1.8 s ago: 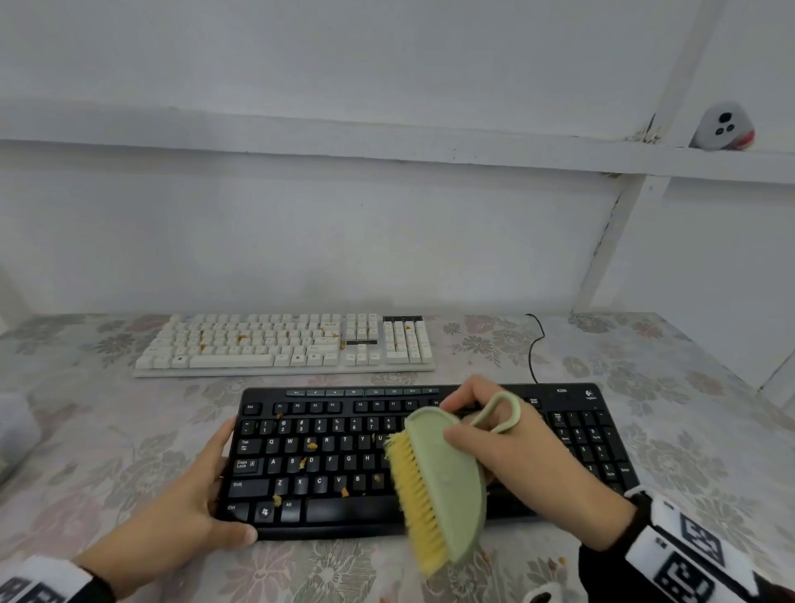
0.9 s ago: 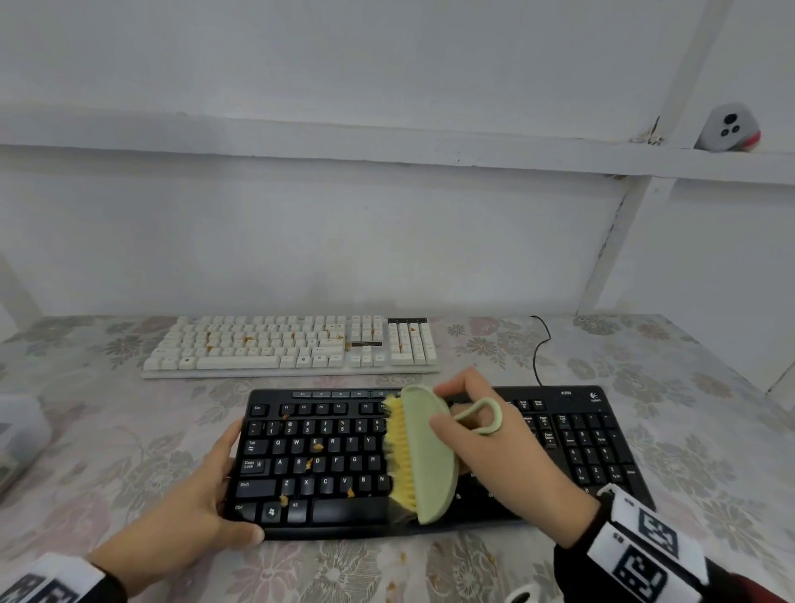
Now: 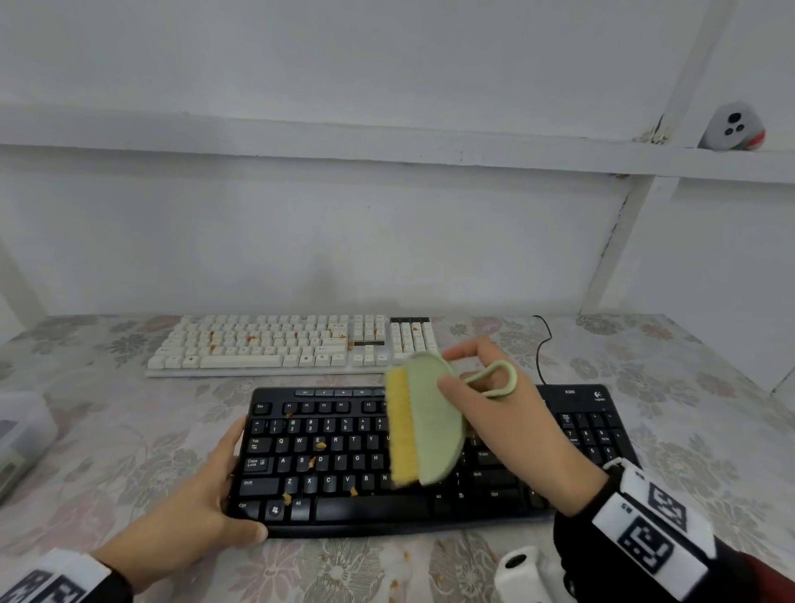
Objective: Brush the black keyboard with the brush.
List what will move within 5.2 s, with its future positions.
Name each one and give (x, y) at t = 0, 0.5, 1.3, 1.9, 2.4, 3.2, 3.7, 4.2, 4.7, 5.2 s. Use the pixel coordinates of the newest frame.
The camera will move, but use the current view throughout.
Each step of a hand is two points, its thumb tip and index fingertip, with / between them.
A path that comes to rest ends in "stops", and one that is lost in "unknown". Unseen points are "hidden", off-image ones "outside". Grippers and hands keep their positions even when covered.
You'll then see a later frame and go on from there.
light green hand brush with yellow bristles: (429, 418) (417, 478) (405, 473) (392, 488) (391, 488) (547, 403) (468, 393) (360, 442) (361, 427) (360, 416)
right hand: (439, 377)/(440, 367) (422, 419)/(420, 412) (408, 429)/(412, 421) (394, 427)/(396, 422) (394, 426)/(393, 420) (571, 361)/(568, 348) (494, 370)/(494, 344) (372, 412)/(371, 394) (376, 401)/(374, 383) (380, 396)/(376, 376)

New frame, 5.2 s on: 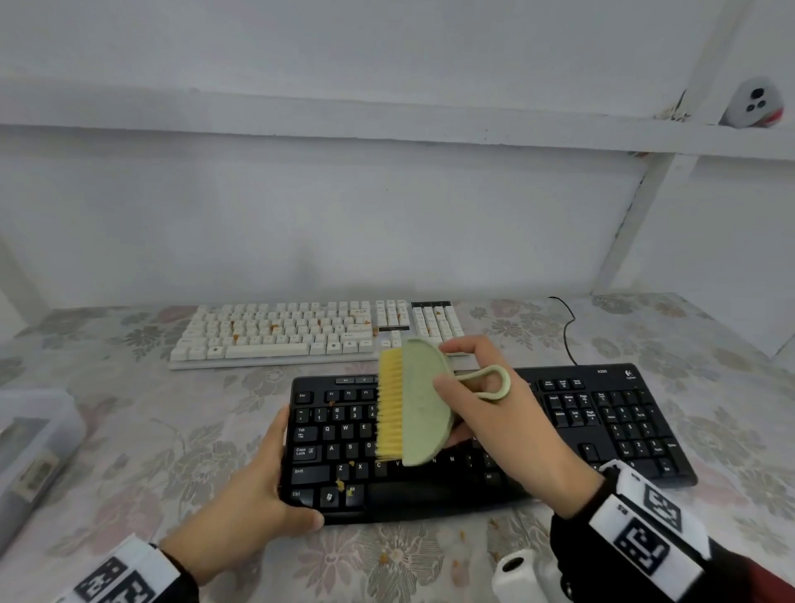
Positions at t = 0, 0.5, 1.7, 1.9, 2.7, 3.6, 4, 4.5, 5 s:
light green hand brush with yellow bristles: (419, 402) (406, 391) (391, 390) (376, 472) (381, 406) (361, 488) (353, 479) (362, 488) (379, 384)
right hand: (437, 381)/(433, 360) (425, 370)/(424, 349) (408, 376)/(409, 353) (385, 434)/(381, 418) (398, 386)/(397, 366) (367, 430)/(360, 415) (359, 437)/(354, 418) (359, 435)/(354, 414) (382, 378)/(387, 378)

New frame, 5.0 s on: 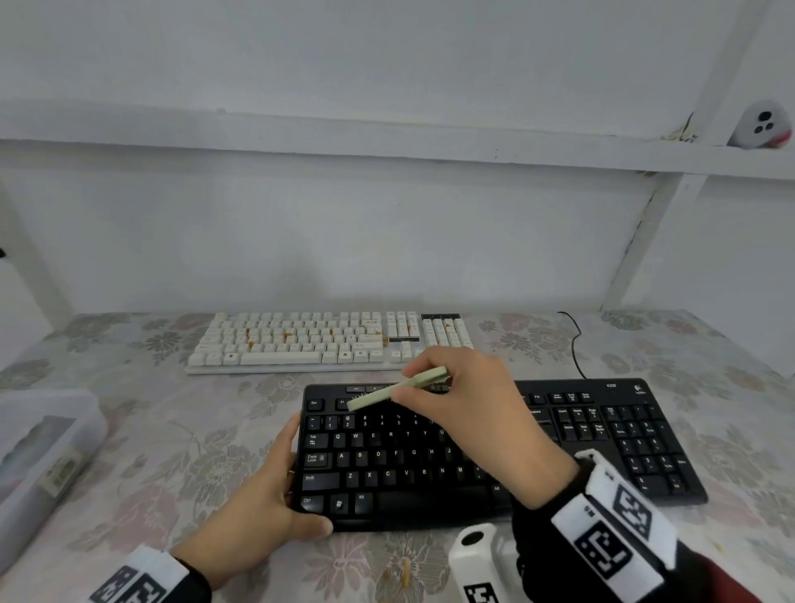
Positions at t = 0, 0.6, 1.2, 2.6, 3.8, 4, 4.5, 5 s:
light green hand brush with yellow bristles: (391, 392) (352, 381) (392, 376) (451, 372) (435, 385) (469, 395) (483, 388) (549, 389)
right hand: (394, 386)/(398, 386) (351, 364)/(361, 382) (393, 354)/(400, 370) (456, 354)/(464, 364) (443, 374)/(457, 385) (481, 376)/(494, 389) (506, 374)/(520, 384) (570, 369)/(585, 379)

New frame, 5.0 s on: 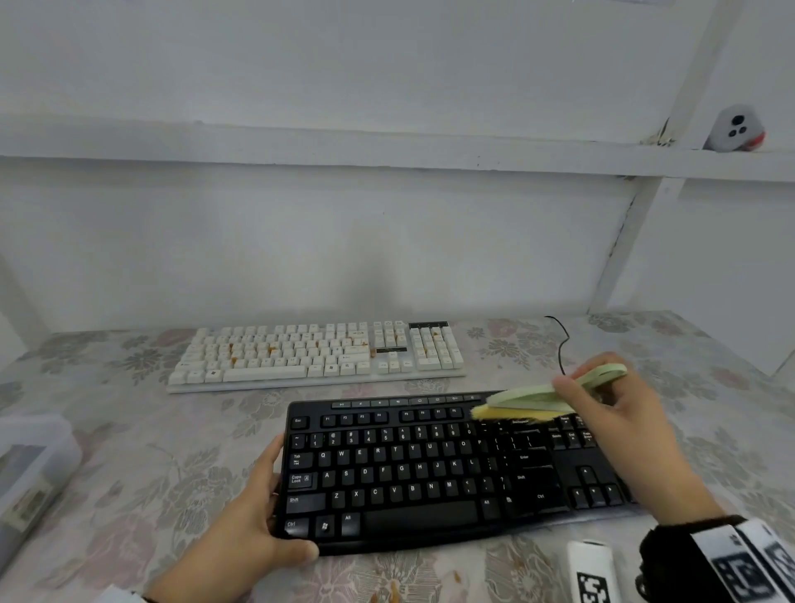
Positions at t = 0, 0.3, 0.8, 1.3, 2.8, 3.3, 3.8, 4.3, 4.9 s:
light green hand brush with yellow bristles: (535, 399) (568, 395) (631, 389) (308, 444) (422, 436) (459, 419) (517, 424) (588, 401) (610, 417)
right hand: (556, 378)/(571, 388) (588, 375)/(603, 384) (646, 366)/(657, 372) (298, 431)/(319, 433) (430, 417)/(440, 427) (476, 402)/(489, 413) (535, 405)/(549, 412) (605, 384)/(619, 393) (624, 394)/(644, 400)

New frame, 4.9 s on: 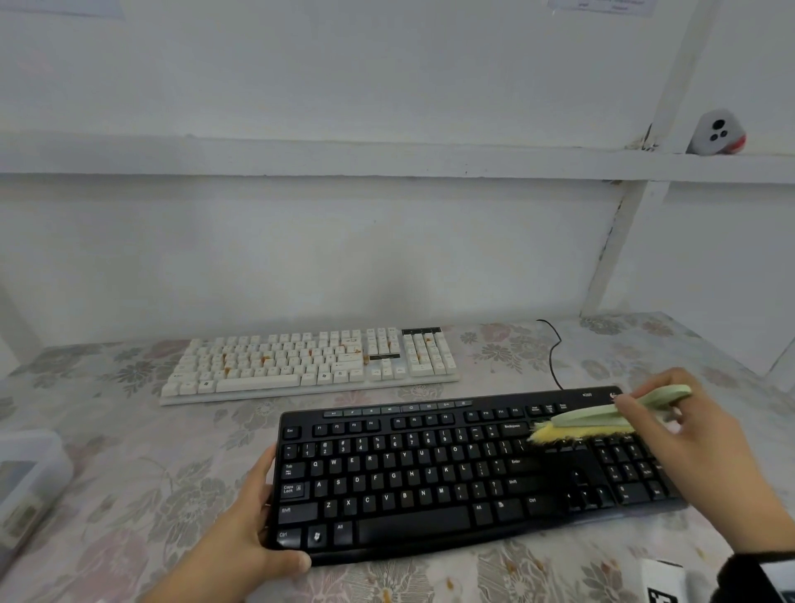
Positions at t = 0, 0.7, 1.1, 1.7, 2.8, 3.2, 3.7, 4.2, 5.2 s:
light green hand brush with yellow bristles: (598, 419) (656, 417) (665, 411) (399, 465) (362, 468) (420, 461) (407, 467) (519, 445) (607, 434)
right hand: (611, 396)/(629, 402) (682, 389)/(692, 395) (692, 390)/(705, 394) (399, 452)/(411, 446) (368, 440)/(377, 445) (421, 442)/(430, 447) (418, 448)/(431, 448) (530, 433)/(539, 430) (622, 415)/(633, 412)

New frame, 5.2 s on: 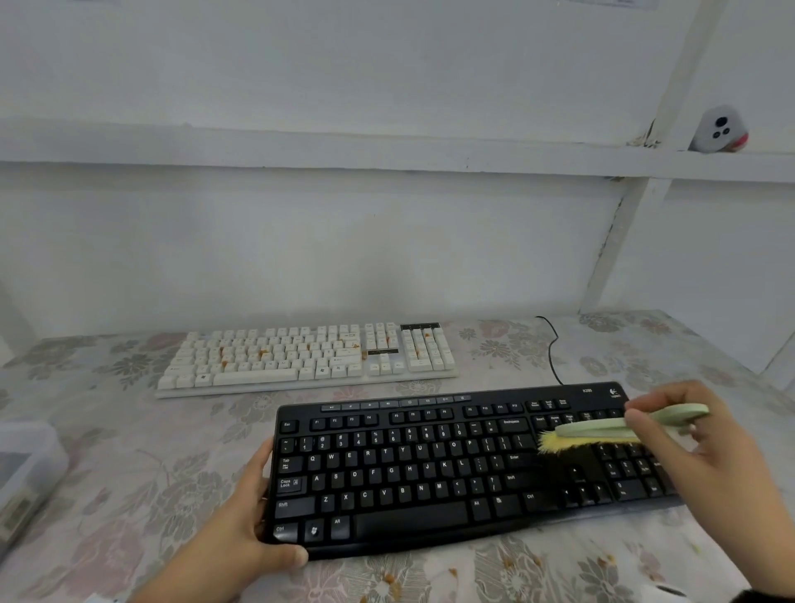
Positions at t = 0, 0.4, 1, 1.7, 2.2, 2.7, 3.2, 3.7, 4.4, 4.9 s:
light green hand brush with yellow bristles: (606, 430) (599, 433) (665, 423) (391, 481) (342, 492) (346, 495) (408, 477) (445, 478) (539, 457) (579, 446)
left hand: (305, 576)/(289, 433) (304, 577)/(291, 435) (306, 574)/(289, 435) (304, 568)/(287, 434) (301, 559)/(290, 434) (307, 567)/(290, 433) (304, 563)/(290, 432) (306, 566)/(289, 433) (302, 575)/(293, 440) (306, 576)/(289, 436)
right hand: (621, 411)/(632, 409) (634, 419)/(634, 407) (701, 402)/(702, 394) (387, 477)/(405, 451) (332, 505)/(349, 497) (337, 495)/(358, 471) (408, 460)/(420, 453) (453, 459)/(466, 453) (551, 430)/(567, 440) (604, 431)/(617, 431)

